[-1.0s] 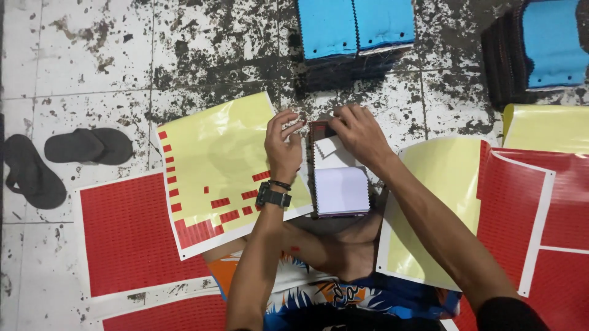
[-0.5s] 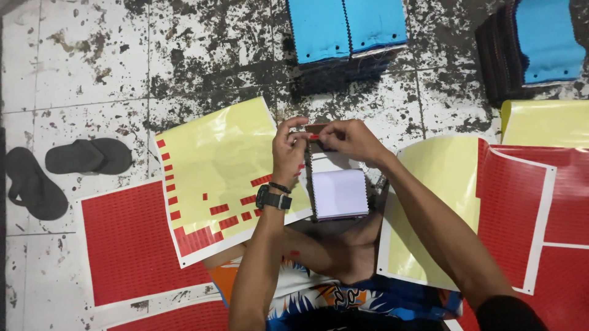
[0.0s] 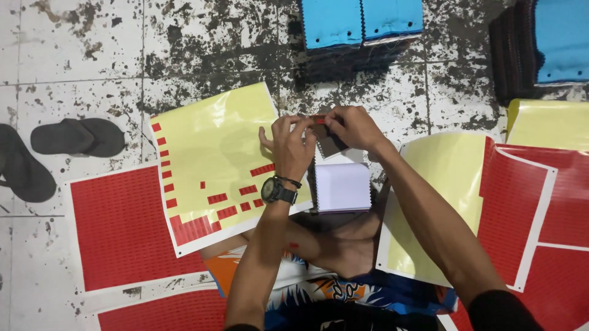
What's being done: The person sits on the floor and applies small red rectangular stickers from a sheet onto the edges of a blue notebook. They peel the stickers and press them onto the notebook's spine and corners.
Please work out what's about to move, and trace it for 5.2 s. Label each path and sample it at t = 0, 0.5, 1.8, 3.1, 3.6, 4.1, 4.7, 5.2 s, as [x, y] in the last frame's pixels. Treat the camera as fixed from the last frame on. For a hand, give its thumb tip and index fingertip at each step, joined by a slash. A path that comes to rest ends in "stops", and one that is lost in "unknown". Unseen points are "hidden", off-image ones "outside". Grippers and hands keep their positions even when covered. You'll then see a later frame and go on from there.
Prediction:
left hand: [307, 132]/[311, 125] [310, 129]/[318, 124] [309, 130]/[313, 124] [313, 134]/[318, 122] [298, 127]/[303, 106] [304, 109]/[308, 97] [311, 119]/[312, 106] [319, 128]/[322, 126]
right hand: [328, 123]/[328, 125] [334, 123]/[332, 108] [327, 124]/[328, 125] [333, 120]/[331, 115] [337, 127]/[336, 122] [324, 140]/[320, 137] [340, 117]/[336, 116] [342, 105]/[348, 102]

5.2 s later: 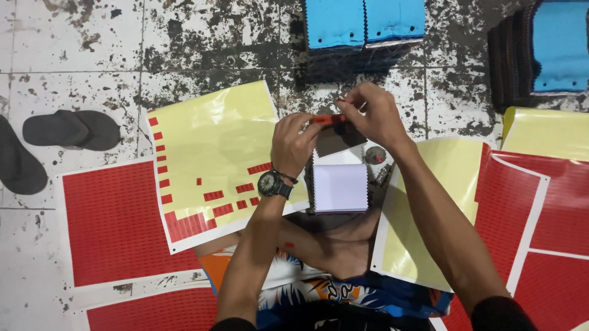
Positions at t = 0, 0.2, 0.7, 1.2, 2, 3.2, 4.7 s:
left hand: [318, 127]/[321, 125] [321, 140]/[322, 140] [316, 124]/[317, 120] [321, 148]/[316, 146] [308, 133]/[316, 120] [305, 98]/[313, 99] [315, 134]/[315, 116]
right hand: [341, 105]/[348, 102] [330, 117]/[335, 115] [334, 115]/[342, 114] [321, 124]/[323, 123] [324, 120]/[330, 121] [324, 145]/[323, 144] [335, 121]/[338, 121]

